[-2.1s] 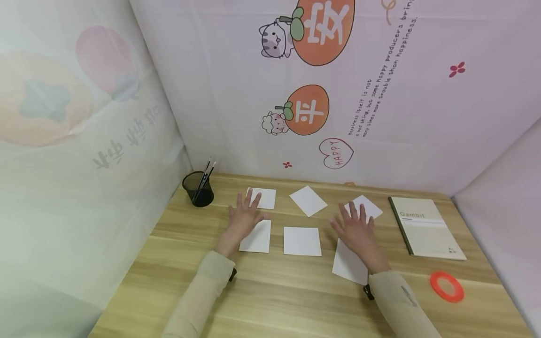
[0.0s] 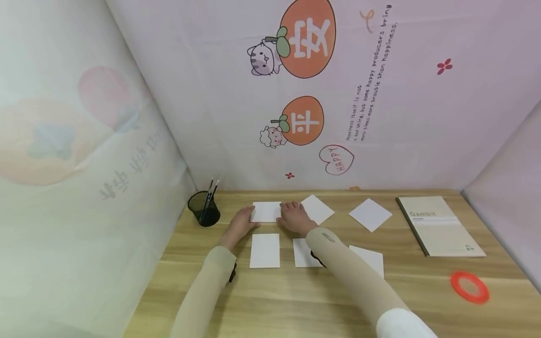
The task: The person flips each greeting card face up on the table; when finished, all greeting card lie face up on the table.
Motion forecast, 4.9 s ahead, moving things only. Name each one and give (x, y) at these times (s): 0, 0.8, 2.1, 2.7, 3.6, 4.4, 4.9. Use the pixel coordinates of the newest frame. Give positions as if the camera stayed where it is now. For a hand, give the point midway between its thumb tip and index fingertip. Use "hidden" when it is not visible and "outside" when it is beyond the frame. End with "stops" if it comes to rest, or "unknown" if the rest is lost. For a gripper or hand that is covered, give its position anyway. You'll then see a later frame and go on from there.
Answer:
right hand: (284, 212) (280, 209) (277, 204) (279, 199) (282, 201) (280, 206) (279, 205)

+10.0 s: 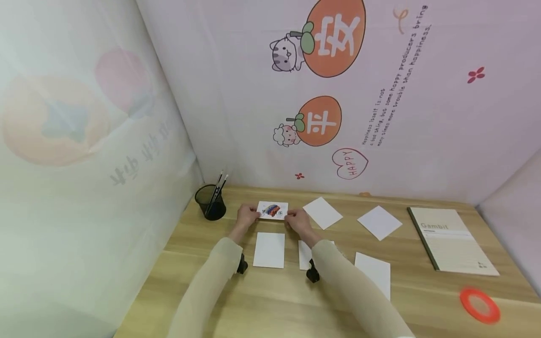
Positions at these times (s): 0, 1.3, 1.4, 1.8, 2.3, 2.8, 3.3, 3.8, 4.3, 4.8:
left hand: (265, 211) (268, 210) (269, 211) (280, 211) (292, 210) (314, 216) (321, 217) (323, 220) stops
right hand: (292, 214) (295, 215) (296, 214) (304, 212) (322, 207) (337, 207) (342, 211) stops

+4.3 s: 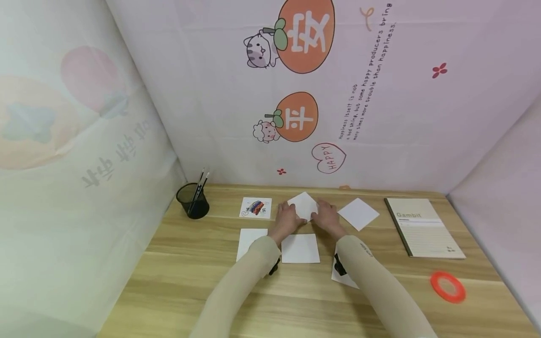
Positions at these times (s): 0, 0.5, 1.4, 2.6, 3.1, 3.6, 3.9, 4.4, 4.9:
left hand: (305, 215) (306, 217) (306, 216) (304, 215) (302, 219) (301, 217) (299, 216) (297, 211) (295, 205)

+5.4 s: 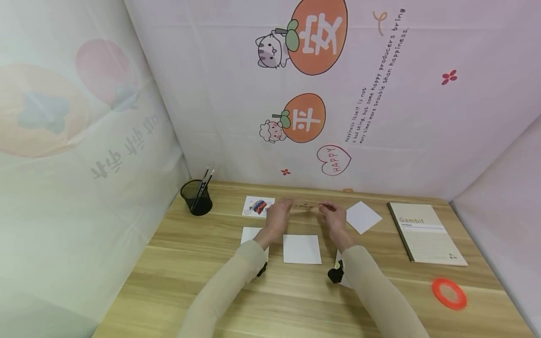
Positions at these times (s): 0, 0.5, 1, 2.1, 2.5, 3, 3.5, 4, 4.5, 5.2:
peach greeting card with white back: (306, 206) (306, 204) (304, 205) (302, 220) (300, 227) (299, 231) (300, 213) (298, 208) (305, 209) (306, 210)
right hand: (326, 205) (323, 208) (324, 207) (323, 211) (318, 213) (314, 213) (317, 214) (319, 214) (328, 206) (328, 209)

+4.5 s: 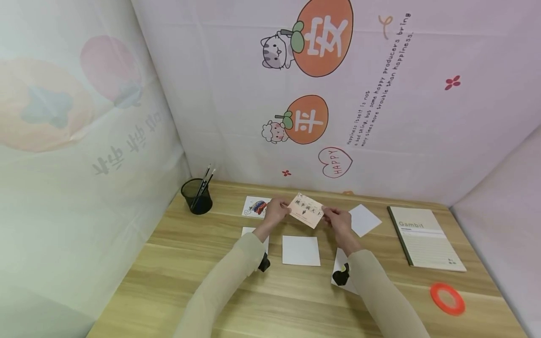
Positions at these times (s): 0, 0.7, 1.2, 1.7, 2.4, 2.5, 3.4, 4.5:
left hand: (296, 208) (294, 212) (296, 215) (300, 220) (302, 221) (303, 221) (300, 221) (325, 221)
right hand: (329, 208) (328, 211) (328, 209) (325, 212) (325, 214) (325, 215) (327, 218) (347, 208)

